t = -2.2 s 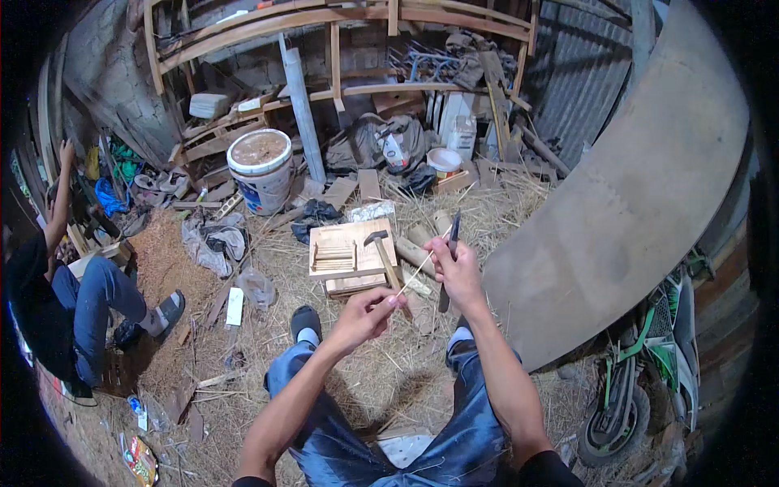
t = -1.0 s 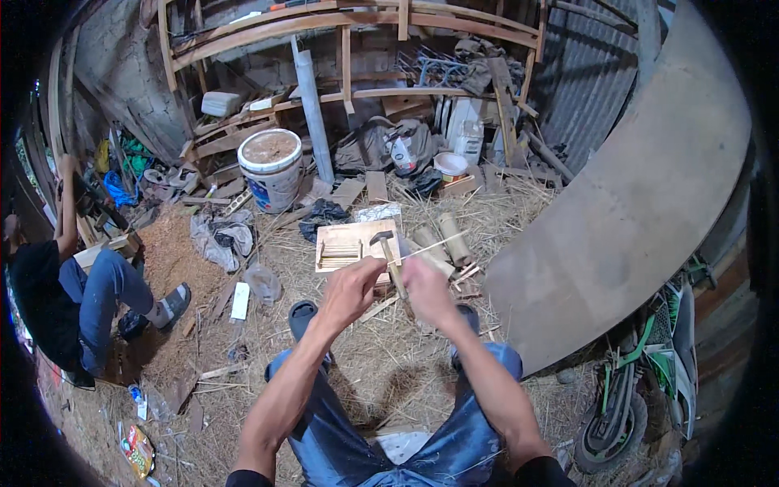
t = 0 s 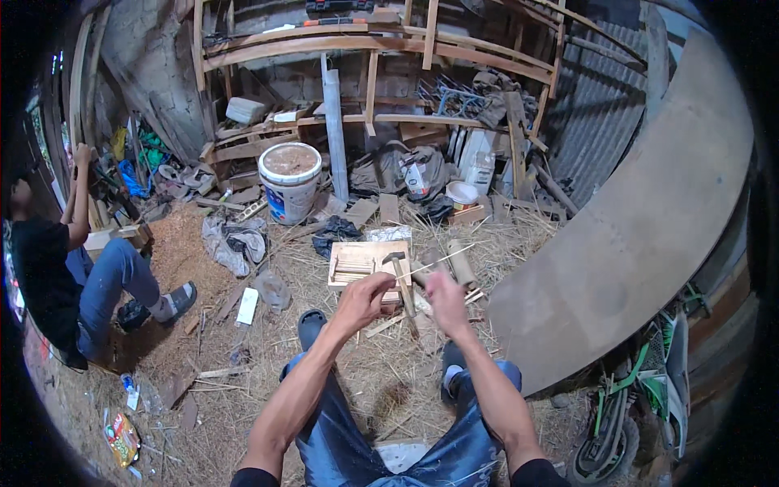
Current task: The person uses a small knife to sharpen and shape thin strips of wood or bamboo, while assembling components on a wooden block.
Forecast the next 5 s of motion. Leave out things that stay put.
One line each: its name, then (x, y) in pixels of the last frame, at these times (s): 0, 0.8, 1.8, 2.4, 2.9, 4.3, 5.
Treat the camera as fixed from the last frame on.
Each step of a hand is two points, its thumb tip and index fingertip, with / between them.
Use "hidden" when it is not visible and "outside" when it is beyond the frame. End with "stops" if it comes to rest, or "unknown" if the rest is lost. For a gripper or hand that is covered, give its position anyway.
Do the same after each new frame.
thin bamboo stick: (431, 264) (435, 269) (431, 263) (439, 262) (443, 267) (372, 251) (382, 276)
small knife with dark handle: (428, 286) (422, 279) (436, 282) (428, 289) (420, 292) (413, 312) (431, 267)
left hand: (386, 287)/(391, 279) (389, 286)/(396, 279) (393, 286)/(395, 281) (392, 286)/(395, 280) (395, 287)/(398, 281) (379, 257)/(377, 242) (392, 269)/(393, 257)
right hand: (436, 273)/(429, 286) (426, 272)/(421, 286) (438, 269)/(429, 290) (423, 279)/(420, 295) (425, 277)/(419, 290) (392, 302)/(391, 312) (425, 263)/(422, 250)

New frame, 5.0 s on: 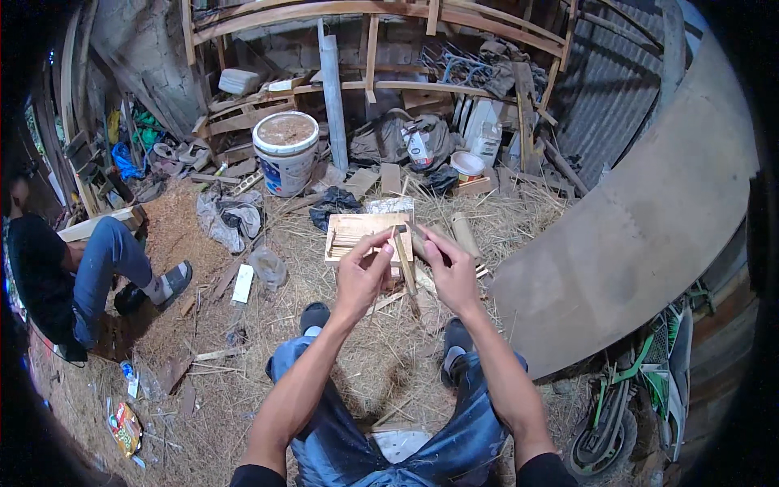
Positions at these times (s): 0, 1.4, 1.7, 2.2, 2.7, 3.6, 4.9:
thin bamboo stick: (381, 258) (410, 271) (406, 271) (406, 279) (405, 276) (399, 272) (410, 279)
small knife with dark handle: (436, 248) (458, 260) (456, 266) (464, 244) (427, 273) (448, 266) (454, 257)
left hand: (392, 251)/(394, 236) (410, 275)/(418, 260) (407, 272)/(414, 253) (409, 271)/(415, 253) (405, 273)/(415, 245) (404, 275)/(409, 249) (409, 279)/(419, 252)
right hand: (429, 244)/(425, 230) (448, 239)/(447, 232) (441, 254)/(440, 245) (442, 232)/(442, 224) (423, 268)/(422, 257) (437, 258)/(438, 252) (430, 255)/(431, 251)

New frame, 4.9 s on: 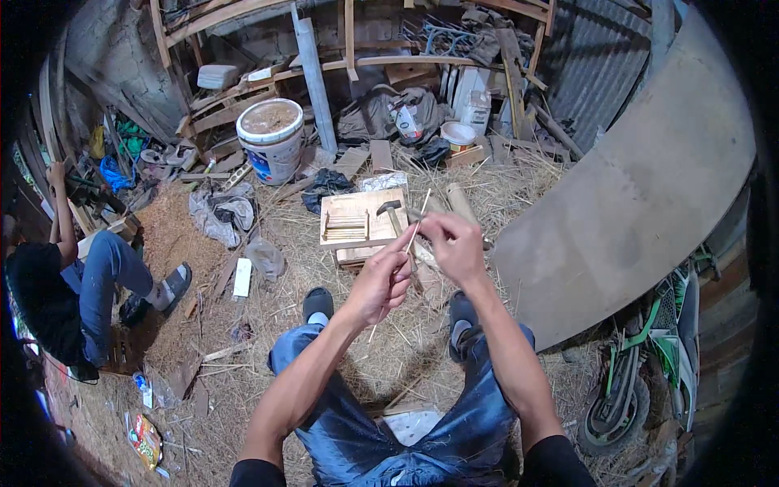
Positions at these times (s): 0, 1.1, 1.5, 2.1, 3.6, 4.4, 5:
thin bamboo stick: (404, 256) (409, 260) (388, 293) (390, 290) (387, 284) (388, 286) (375, 280)
small knife with dark handle: (448, 229) (453, 222) (444, 239) (459, 223) (429, 250) (484, 219) (433, 231)
left hand: (403, 256)/(411, 227) (407, 264)/(420, 250) (404, 254)/(414, 239) (399, 248)/(408, 228) (405, 249)/(413, 232) (406, 250)/(415, 227) (391, 240)/(401, 217)
right hand: (423, 229)/(423, 224) (443, 207)/(429, 213) (431, 227)/(422, 227) (439, 209)/(436, 199) (419, 244)/(422, 238) (467, 197)/(462, 203) (414, 228)/(417, 226)

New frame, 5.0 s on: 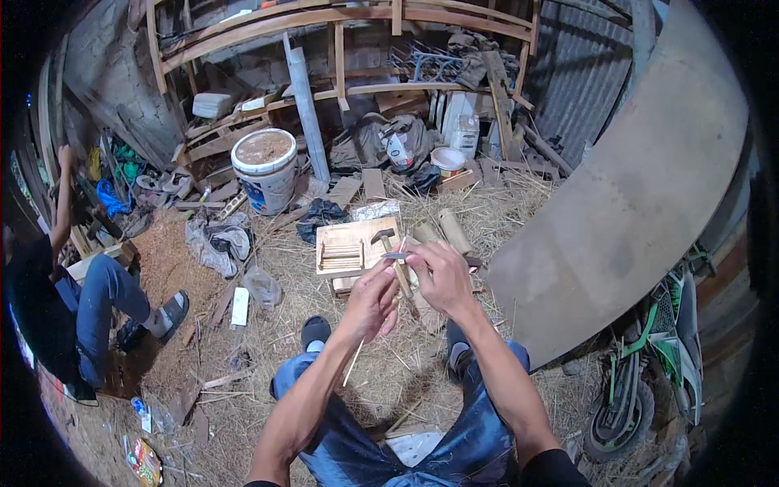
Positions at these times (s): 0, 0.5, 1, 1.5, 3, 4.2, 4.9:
thin bamboo stick: (377, 307) (385, 310) (384, 310) (383, 312) (390, 307) (432, 253) (434, 252)
small knife with dark handle: (431, 258) (430, 276) (460, 256) (447, 254) (469, 248) (462, 256) (463, 255)
left hand: (391, 268)/(400, 246) (399, 273)/(411, 247) (404, 272)/(419, 256) (403, 278)/(414, 256) (407, 272)/(417, 254) (378, 286)/(388, 275) (384, 285)/(393, 273)
right hand: (413, 256)/(416, 253) (413, 272)/(417, 269) (451, 235)/(441, 242) (429, 250)/(429, 248) (452, 226)/(448, 233) (454, 247)/(444, 263) (448, 250)/(439, 264)

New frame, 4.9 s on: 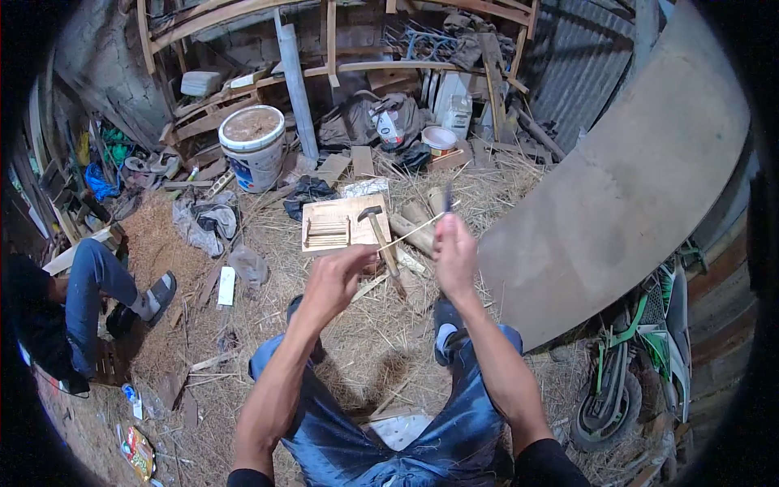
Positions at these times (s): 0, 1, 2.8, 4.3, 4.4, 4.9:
thin bamboo stick: (415, 230) (417, 219) (406, 225) (391, 230) (391, 227) (412, 233)
small knife with dark handle: (446, 234) (401, 260) (417, 239) (484, 232) (467, 241) (441, 252)
left hand: (362, 264)/(372, 251) (368, 254)/(370, 247) (364, 262)/(371, 253) (360, 266)/(361, 267) (360, 262)/(362, 261) (378, 266)/(378, 261)
right hand: (429, 229)/(420, 243) (405, 239)/(397, 253) (406, 248)/(401, 249) (481, 205)/(470, 207) (465, 212)/(455, 213) (421, 228)/(417, 235)

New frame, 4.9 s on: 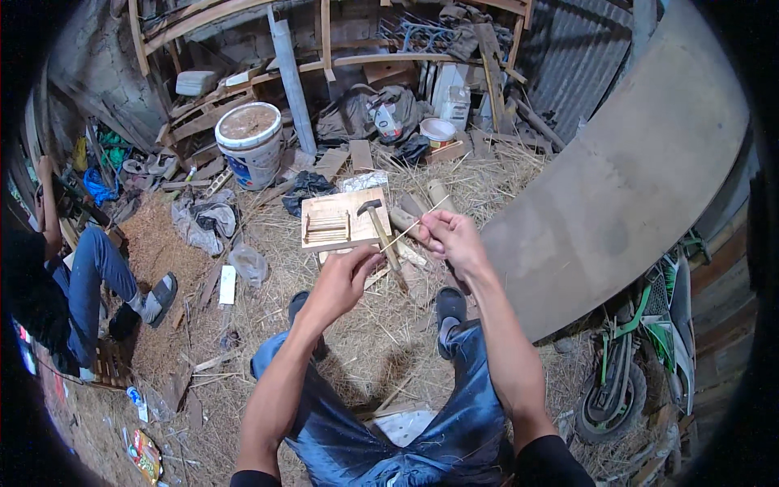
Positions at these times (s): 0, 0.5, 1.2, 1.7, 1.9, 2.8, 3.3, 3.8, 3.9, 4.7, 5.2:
thin bamboo stick: (413, 225) (392, 212) (393, 222) (414, 216) (417, 221) (406, 218) (411, 227) (393, 217) (392, 217) (405, 231) (406, 218)
small knife with dark handle: (443, 243) (464, 244) (489, 235) (405, 263) (423, 243) (412, 247) (448, 231) (481, 229) (465, 235) (450, 230) (414, 238)
left hand: (378, 260)/(379, 254) (361, 251)/(359, 247) (354, 258)/(353, 254) (377, 253)/(379, 249) (382, 261)/(383, 258) (371, 257)/(374, 254) (377, 261)/(377, 257) (355, 262)/(358, 252) (353, 261)/(357, 252) (369, 263)/(374, 260) (370, 263)/(373, 253)
right hand: (421, 219)/(418, 227) (461, 203)/(451, 209) (482, 198)/(473, 197) (390, 240)/(384, 248) (411, 222)/(407, 235) (400, 223)/(390, 229) (438, 198)/(428, 205) (477, 184)/(466, 188) (460, 194)/(450, 195) (437, 199)/(427, 204) (401, 223)/(394, 231)

